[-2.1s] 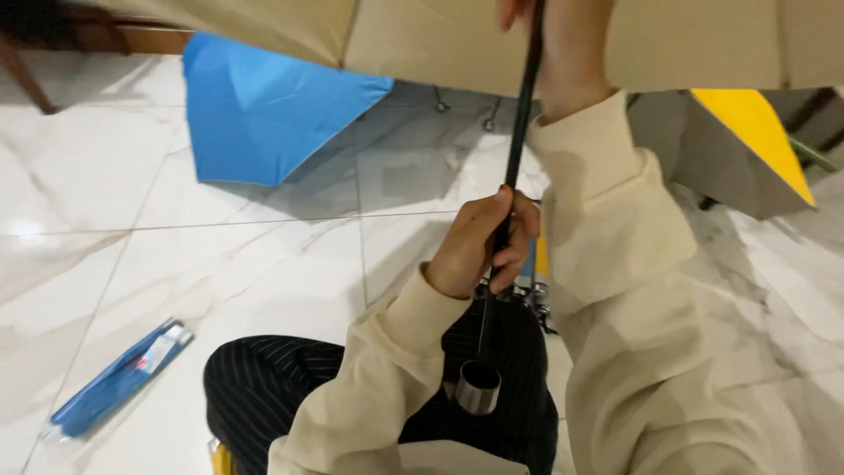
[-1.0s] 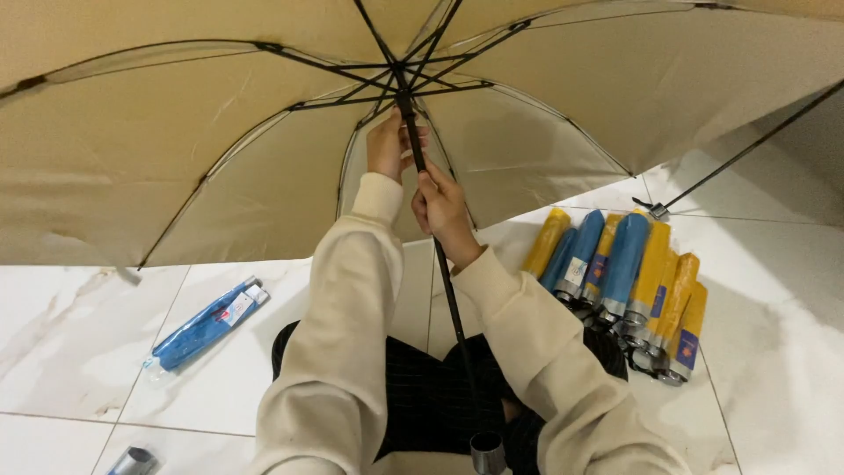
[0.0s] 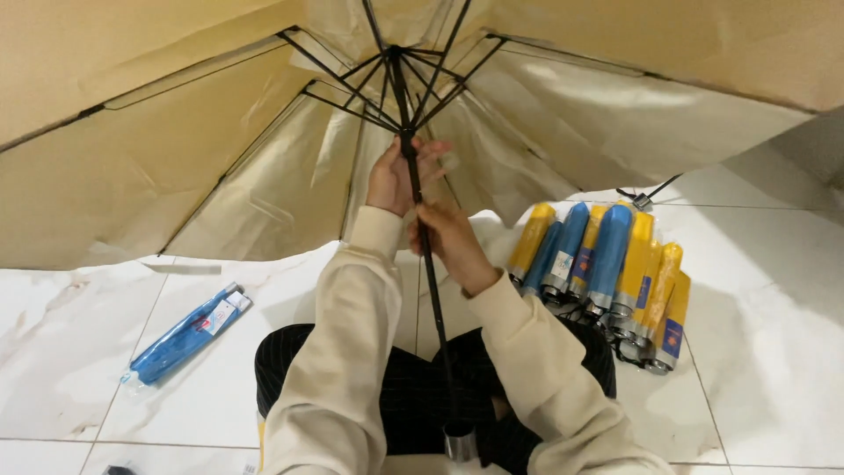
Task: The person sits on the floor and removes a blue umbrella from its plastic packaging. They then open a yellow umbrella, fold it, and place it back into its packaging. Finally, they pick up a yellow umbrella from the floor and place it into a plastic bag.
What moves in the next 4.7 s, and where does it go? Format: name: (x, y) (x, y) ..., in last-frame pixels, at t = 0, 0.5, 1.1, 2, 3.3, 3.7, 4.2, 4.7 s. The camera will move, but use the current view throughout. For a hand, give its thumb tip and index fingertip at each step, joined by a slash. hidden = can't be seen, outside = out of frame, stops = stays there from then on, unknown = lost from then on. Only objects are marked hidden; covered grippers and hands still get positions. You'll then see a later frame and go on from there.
yellow umbrella with silver lining: (406, 132) (411, 158) (425, 215) (453, 244) (447, 257) (449, 259) (447, 249) (445, 249)
left hand: (399, 135)/(420, 144) (410, 190)/(428, 200) (436, 230)/(447, 243) (434, 260)/(441, 271) (426, 302)/(425, 273) (445, 271)/(422, 236) (419, 280)/(414, 272) (399, 284)/(390, 260)
right hand: (417, 205)/(408, 208) (425, 229)/(419, 235) (439, 250)/(429, 257) (428, 254)/(425, 241) (457, 211)/(448, 236) (425, 255)/(429, 243) (457, 219)/(456, 231) (446, 236)/(452, 238)

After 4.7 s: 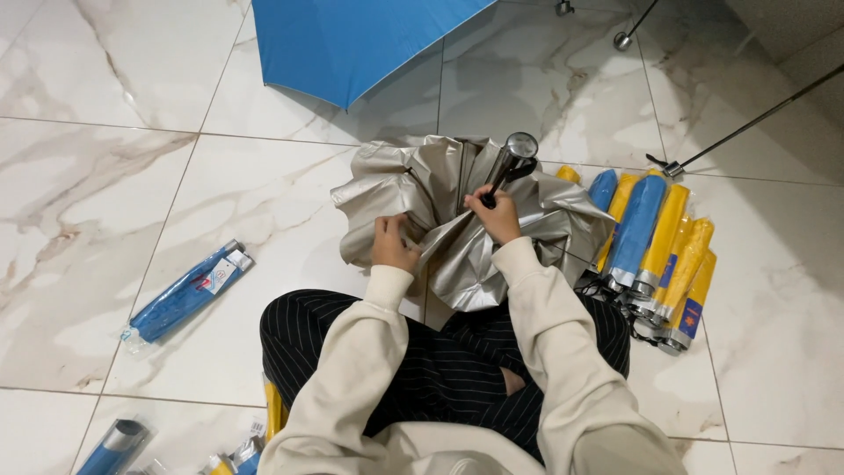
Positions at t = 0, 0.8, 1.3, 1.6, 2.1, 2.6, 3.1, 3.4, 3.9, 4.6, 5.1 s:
yellow umbrella with silver lining: (464, 215) (466, 218) (465, 216) (475, 214) (474, 211) (469, 205) (459, 200) (459, 204) (456, 208) (463, 197) (454, 196)
left hand: (413, 251)/(404, 223) (445, 215)/(445, 194) (406, 200)/(405, 200) (478, 265)/(463, 236) (476, 270)/(471, 262) (504, 277)/(494, 267) (443, 245)/(434, 243) (426, 240)/(416, 249) (428, 258)/(399, 225) (464, 269)/(456, 236) (474, 250)/(469, 231)
right hand: (466, 200)/(473, 203) (455, 203)/(458, 195) (464, 204)/(465, 201) (475, 193)/(476, 195) (470, 184)/(480, 187) (468, 188)/(472, 189) (458, 179)/(460, 177) (452, 181)/(456, 181) (457, 187)/(461, 187) (442, 187)/(448, 186) (440, 201)/(444, 197)

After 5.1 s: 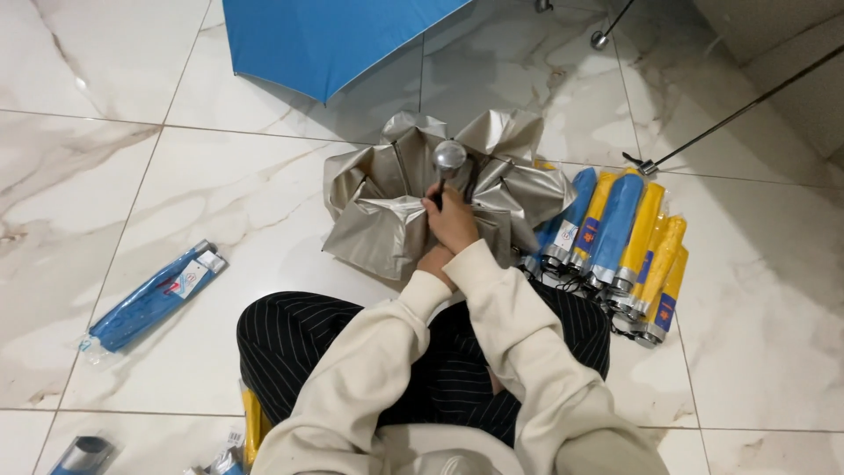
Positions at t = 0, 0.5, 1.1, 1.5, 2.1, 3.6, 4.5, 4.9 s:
yellow umbrella with silver lining: (439, 195) (438, 206) (443, 205) (449, 202) (461, 199) (443, 205) (453, 199) (436, 198)
left hand: (460, 250)/(454, 231) (381, 250)/(381, 242) (399, 247)/(360, 212) (463, 269)/(435, 210) (461, 278)/(451, 264) (406, 261)/(408, 253) (502, 280)/(475, 228) (511, 282)/(502, 260)
right hand: (425, 201)/(429, 196) (451, 200)/(452, 196) (453, 199)/(453, 195) (425, 200)/(435, 191) (449, 191)/(452, 186) (487, 197)/(486, 189) (456, 206)/(465, 197) (454, 208)/(456, 203)

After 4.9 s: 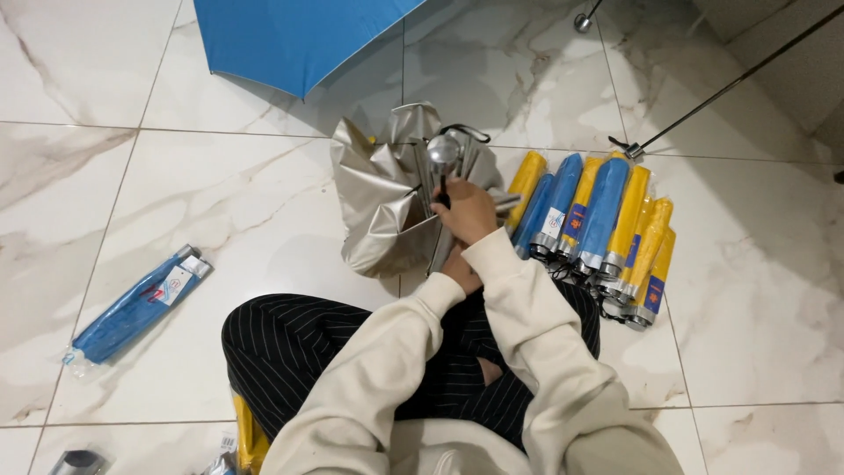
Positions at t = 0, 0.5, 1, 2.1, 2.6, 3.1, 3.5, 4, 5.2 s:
yellow umbrella with silver lining: (417, 191) (412, 198) (427, 196) (435, 194) (433, 195) (434, 194) (435, 190) (423, 194) (433, 223)
left hand: (497, 273)/(487, 251) (424, 253)/(429, 212) (390, 242)/(388, 228) (400, 215)/(398, 195) (371, 214)/(367, 218) (430, 253)/(428, 196) (446, 259)/(441, 222) (468, 267)/(458, 224) (411, 242)/(413, 244)
right hand: (435, 201)/(436, 196) (442, 206)/(441, 196) (476, 192)/(478, 184) (468, 196)/(469, 188) (468, 195)/(469, 189) (456, 194)/(459, 189) (457, 184)/(458, 182) (423, 206)/(438, 194) (467, 197)/(471, 192)

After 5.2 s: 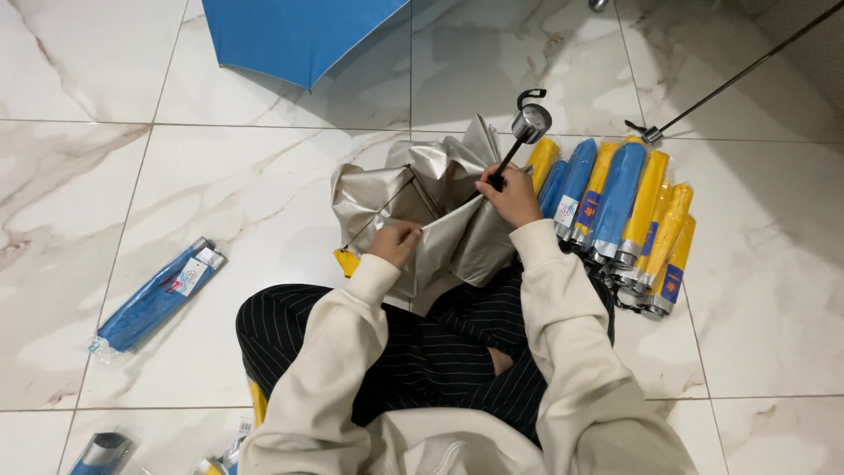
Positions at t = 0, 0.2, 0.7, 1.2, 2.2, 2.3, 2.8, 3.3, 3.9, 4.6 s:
left hand: (419, 231)/(422, 233) (423, 232)/(417, 233) (403, 226)/(392, 202) (439, 211)/(436, 189) (412, 244)/(413, 234) (419, 249)/(413, 245) (454, 284)/(447, 278) (430, 240)/(413, 249) (428, 187)/(437, 176) (423, 192)/(436, 176)
right hand: (477, 184)/(481, 179) (475, 184)/(479, 180) (466, 191)/(471, 188) (448, 194)/(447, 184) (461, 184)/(460, 177) (464, 184)/(463, 176) (474, 178)/(473, 172) (470, 179)/(471, 173) (456, 187)/(451, 177) (450, 198)/(446, 189)

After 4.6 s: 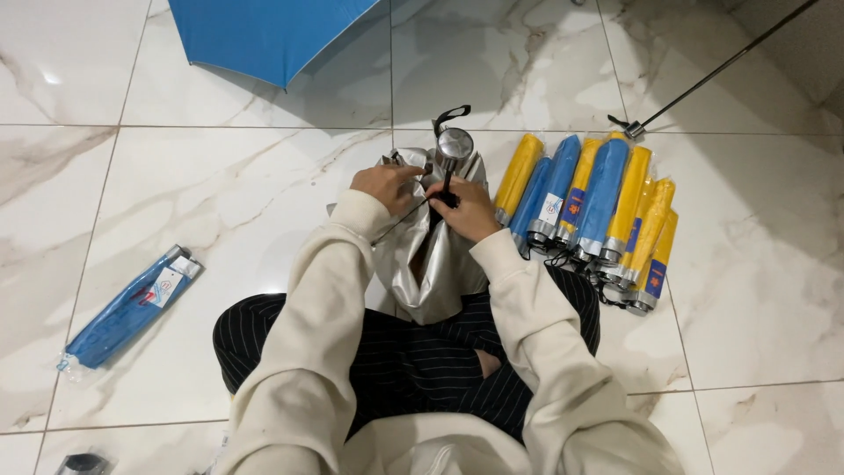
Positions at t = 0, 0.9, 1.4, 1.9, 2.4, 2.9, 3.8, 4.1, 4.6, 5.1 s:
yellow umbrella with silver lining: (427, 231) (426, 227) (433, 229) (428, 225) (434, 212) (434, 213) (438, 211) (437, 212) (424, 202) (439, 207)
left hand: (404, 194)/(417, 177) (416, 194)/(420, 192) (429, 190)/(427, 187) (427, 184)/(423, 181) (427, 235)/(424, 223) (403, 246)/(398, 235) (393, 248)/(395, 216) (418, 261)/(406, 216) (468, 265)/(461, 261) (437, 223)/(439, 203)
right hand: (432, 201)/(427, 191) (430, 205)/(427, 193) (437, 204)/(435, 192) (434, 207)/(430, 198) (442, 190)/(439, 182) (451, 184)/(448, 180) (451, 188)/(450, 190) (450, 188)/(451, 194) (425, 193)/(425, 191) (454, 197)/(450, 188)

